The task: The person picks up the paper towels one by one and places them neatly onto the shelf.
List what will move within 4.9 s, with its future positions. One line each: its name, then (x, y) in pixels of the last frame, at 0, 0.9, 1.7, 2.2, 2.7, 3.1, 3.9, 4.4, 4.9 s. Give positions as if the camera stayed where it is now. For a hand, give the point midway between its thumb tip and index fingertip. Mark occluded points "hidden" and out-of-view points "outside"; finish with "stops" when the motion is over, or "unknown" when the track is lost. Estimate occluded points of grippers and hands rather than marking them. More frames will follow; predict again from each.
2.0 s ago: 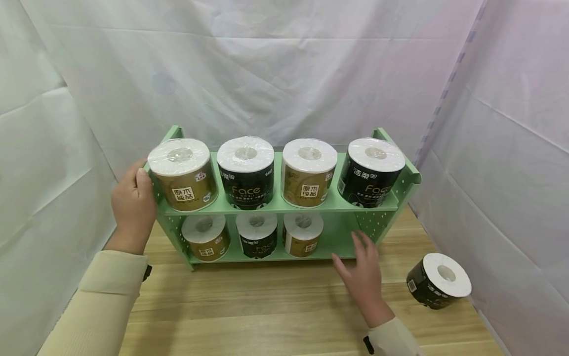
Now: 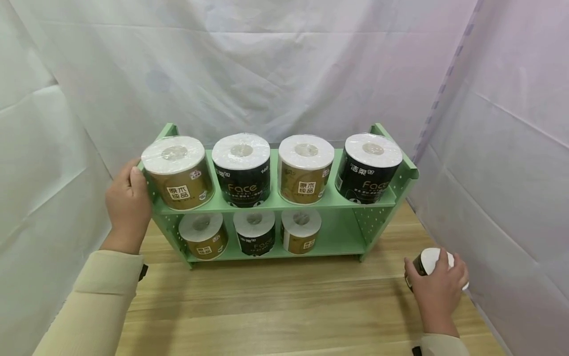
black-wrapped paper roll: (435, 275) (434, 274) (434, 274) (435, 274) (435, 275) (435, 275) (426, 275) (415, 272) (407, 267)
right hand: (429, 257) (448, 267) (453, 273) (452, 274) (449, 274) (451, 275) (441, 276) (429, 272) (418, 268)

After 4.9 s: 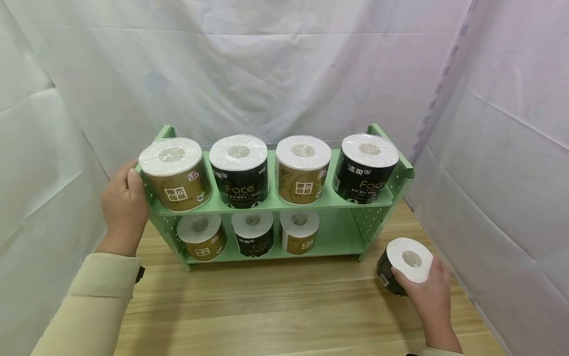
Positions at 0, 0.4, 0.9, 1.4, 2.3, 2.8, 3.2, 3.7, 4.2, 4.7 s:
black-wrapped paper roll: (405, 266) (396, 266) (384, 266) (372, 264) (359, 259) (353, 252) (351, 243) (346, 237) (343, 232) (342, 229)
right hand: (415, 267) (406, 265) (392, 265) (381, 263) (367, 256) (360, 248) (358, 241) (353, 234) (349, 227) (347, 223)

